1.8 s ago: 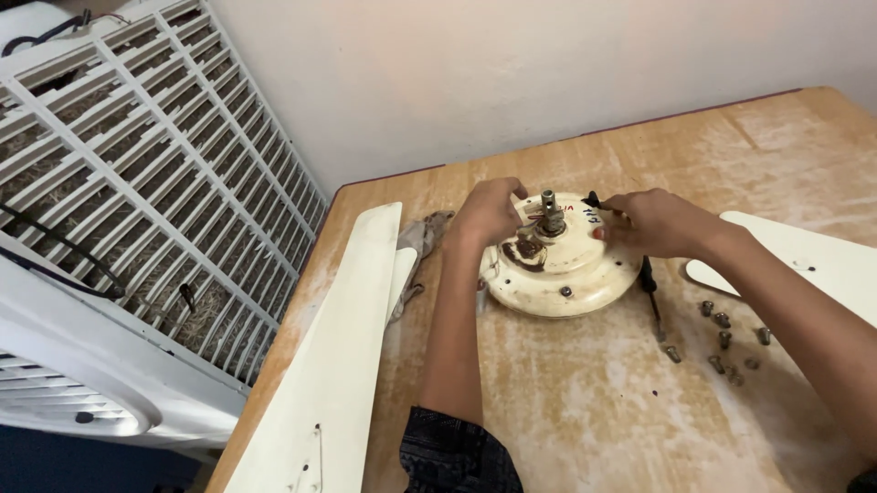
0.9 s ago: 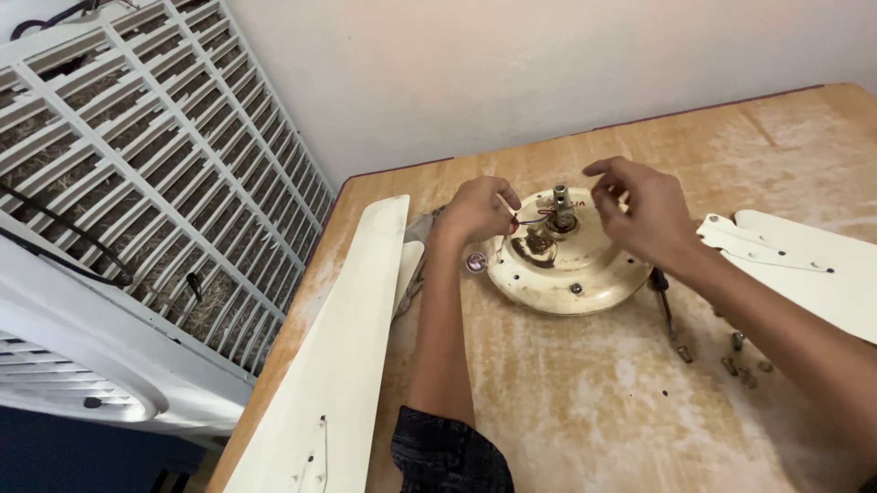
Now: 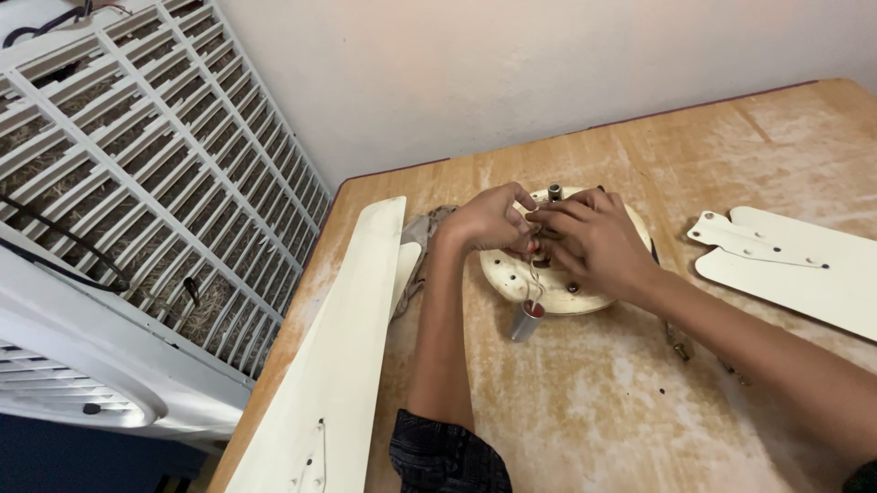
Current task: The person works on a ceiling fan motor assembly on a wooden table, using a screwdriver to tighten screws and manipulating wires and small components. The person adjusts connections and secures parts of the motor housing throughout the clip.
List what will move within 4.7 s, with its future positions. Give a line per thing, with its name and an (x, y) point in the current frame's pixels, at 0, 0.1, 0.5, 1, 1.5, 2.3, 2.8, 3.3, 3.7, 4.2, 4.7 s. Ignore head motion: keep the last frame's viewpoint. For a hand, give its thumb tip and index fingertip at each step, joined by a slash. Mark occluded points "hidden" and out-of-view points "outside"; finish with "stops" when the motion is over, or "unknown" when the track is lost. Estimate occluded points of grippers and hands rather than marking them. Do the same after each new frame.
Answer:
silver cylindrical capacitor with wires: (528, 320) (528, 324) (534, 310) (550, 305) (624, 271) (634, 267) (582, 292) (574, 301) (579, 293) (565, 295) (561, 296)
left hand: (524, 248)/(531, 208) (526, 246)/(529, 203) (532, 233)/(531, 187) (538, 223)/(528, 192) (547, 215)/(555, 192) (567, 211)/(565, 208) (558, 211)/(545, 216) (551, 214)/(550, 212) (535, 217)/(534, 211) (545, 211)/(543, 205) (546, 220)/(544, 202)
right hand: (554, 251)/(541, 224) (551, 250)/(543, 230) (553, 232)/(545, 205) (536, 257)/(543, 218) (589, 209)/(562, 206) (587, 207)/(580, 216) (565, 215)/(564, 224) (570, 232)/(566, 225) (579, 219)/(575, 216) (567, 245)/(549, 219) (559, 243)/(550, 221)

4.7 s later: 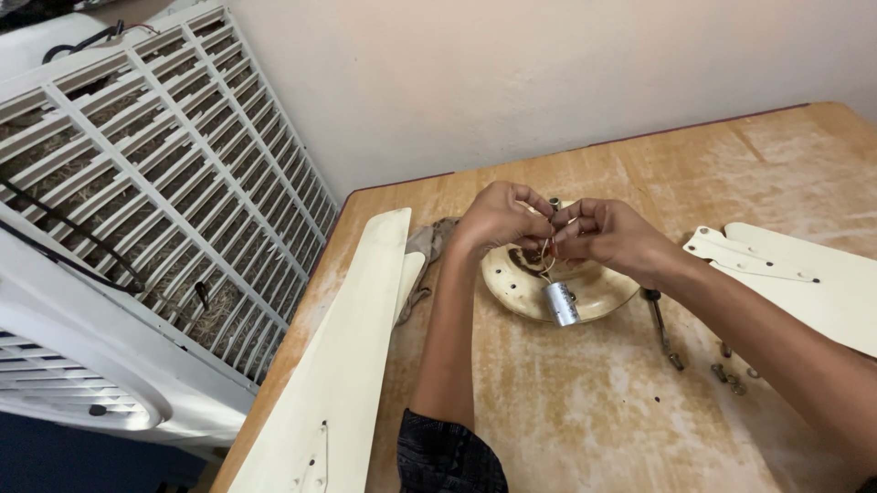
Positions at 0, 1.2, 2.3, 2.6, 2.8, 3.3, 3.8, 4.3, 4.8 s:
silver cylindrical capacitor with wires: (562, 304) (549, 307) (549, 316) (552, 311) (567, 322) (595, 315) (614, 308) (619, 317) (563, 350)
left hand: (547, 230)/(547, 213) (558, 237)/(568, 195) (533, 214)/(535, 204) (526, 197)/(526, 192) (524, 213)/(527, 207) (536, 231)/(542, 225) (543, 227)/(546, 220) (545, 229)/(546, 214) (558, 267)/(556, 238)
right hand: (560, 252)/(552, 232) (563, 254)/(556, 216) (577, 241)/(570, 233) (582, 239)/(573, 232) (582, 247)/(573, 237) (602, 236)/(594, 227) (603, 234)/(591, 222) (578, 244)/(565, 238) (559, 266)/(552, 255)

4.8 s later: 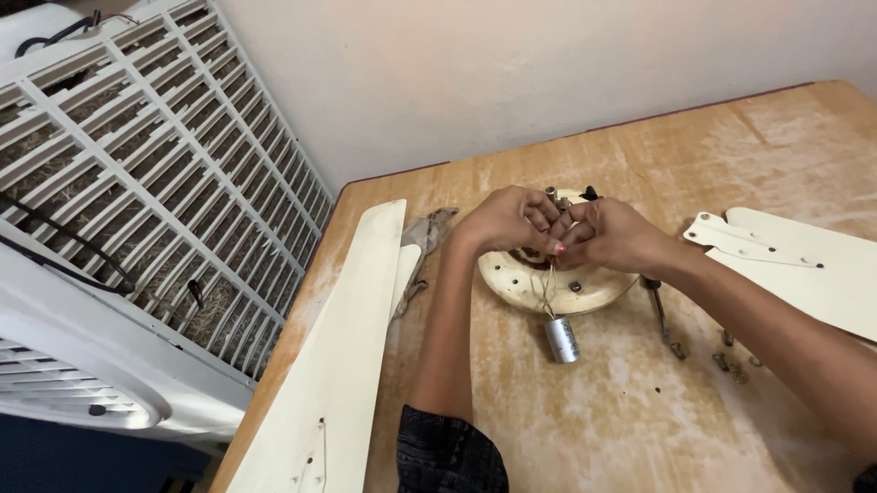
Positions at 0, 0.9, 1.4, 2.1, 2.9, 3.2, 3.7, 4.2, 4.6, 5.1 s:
silver cylindrical capacitor with wires: (562, 340) (560, 338) (560, 338) (559, 338) (539, 335) (536, 335) (532, 334) (511, 326) stops
black-handled screwdriver: (654, 290) (656, 285) (689, 226) (674, 174) (644, 222) (637, 229) (634, 228) (619, 245) (611, 248) (604, 246)
left hand: (555, 257)/(553, 227) (566, 204)/(550, 188) (560, 205)/(556, 187) (573, 203)/(550, 187) (551, 216)/(550, 204) (550, 216)/(551, 205) (548, 216)/(554, 203) stops
right hand: (557, 256)/(549, 245) (641, 268)/(657, 270) (680, 203)/(684, 201) (707, 186)/(719, 178) (657, 233)/(660, 217) (649, 241)/(652, 224) (646, 240)/(651, 224) (629, 262)/(631, 237) (618, 263)/(617, 240) (638, 278)/(601, 245)

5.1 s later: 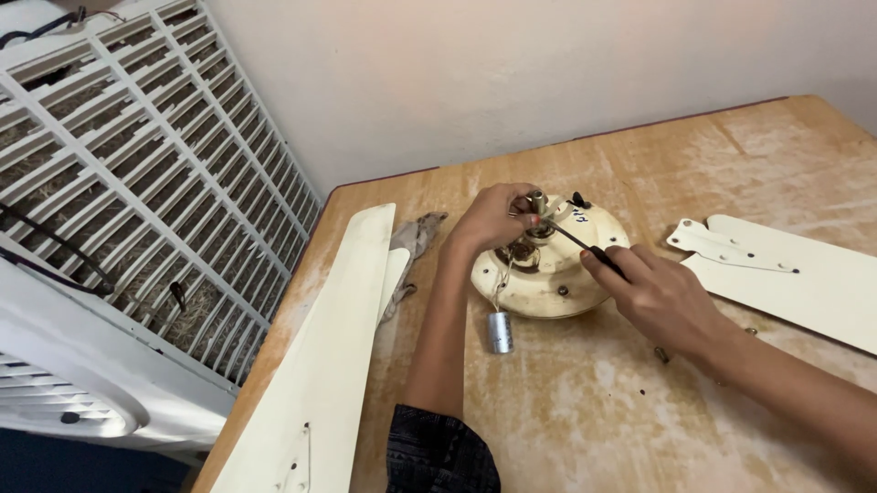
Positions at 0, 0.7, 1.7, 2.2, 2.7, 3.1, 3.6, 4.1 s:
left hand: (535, 221)/(543, 204) (541, 223)/(542, 206) (538, 236)/(526, 223) stops
right hand: (626, 282)/(590, 250) (616, 272)/(604, 258) (608, 264)/(608, 239) (610, 270)/(603, 252) (608, 279)/(596, 259) (605, 268)/(606, 247) stops

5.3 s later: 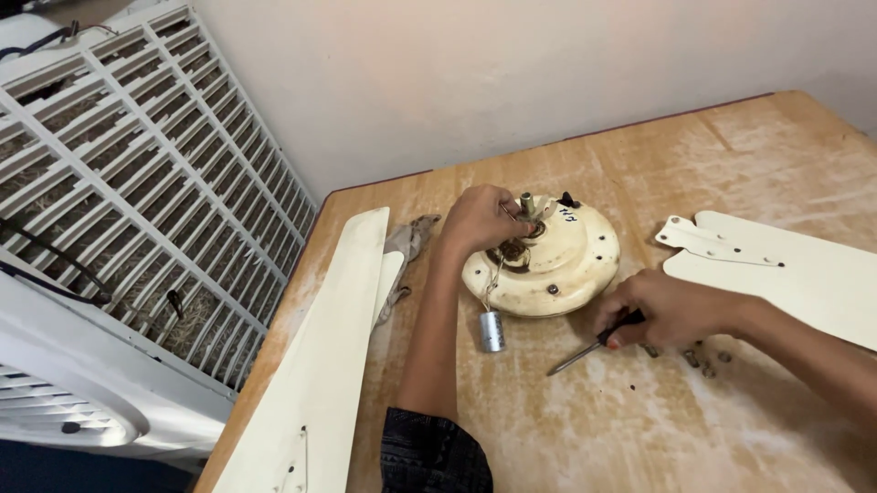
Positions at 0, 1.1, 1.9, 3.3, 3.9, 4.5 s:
right hand: (608, 348)/(596, 337) (554, 208)/(542, 195) (553, 205)/(548, 198) (556, 207)/(551, 201) stops

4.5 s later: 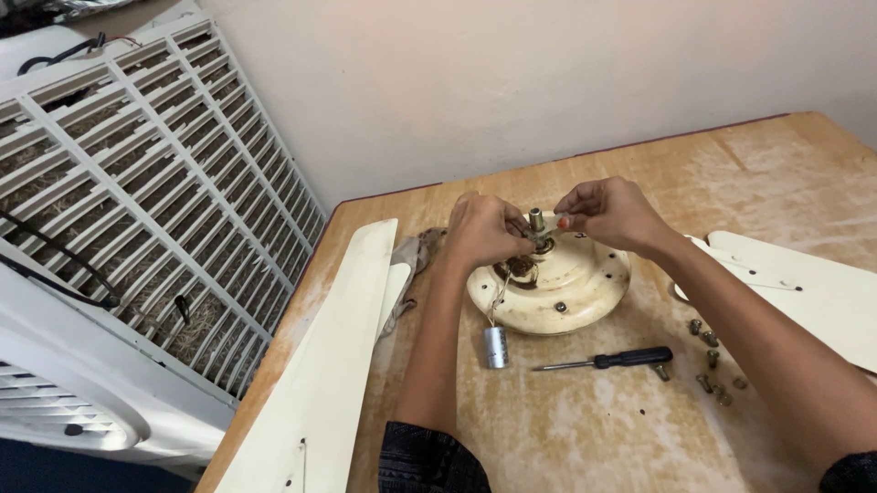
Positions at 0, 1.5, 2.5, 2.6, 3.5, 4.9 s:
left hand: (527, 249)/(521, 237) (542, 262)/(536, 167) (533, 253)/(529, 205) (533, 255)/(526, 207) (539, 256)/(524, 208) (540, 251)/(530, 203)
right hand: (566, 224)/(561, 217) (565, 224)/(560, 215) (564, 245)/(541, 183) (567, 223)/(530, 187) (558, 240)/(533, 193) (557, 240)/(560, 215)

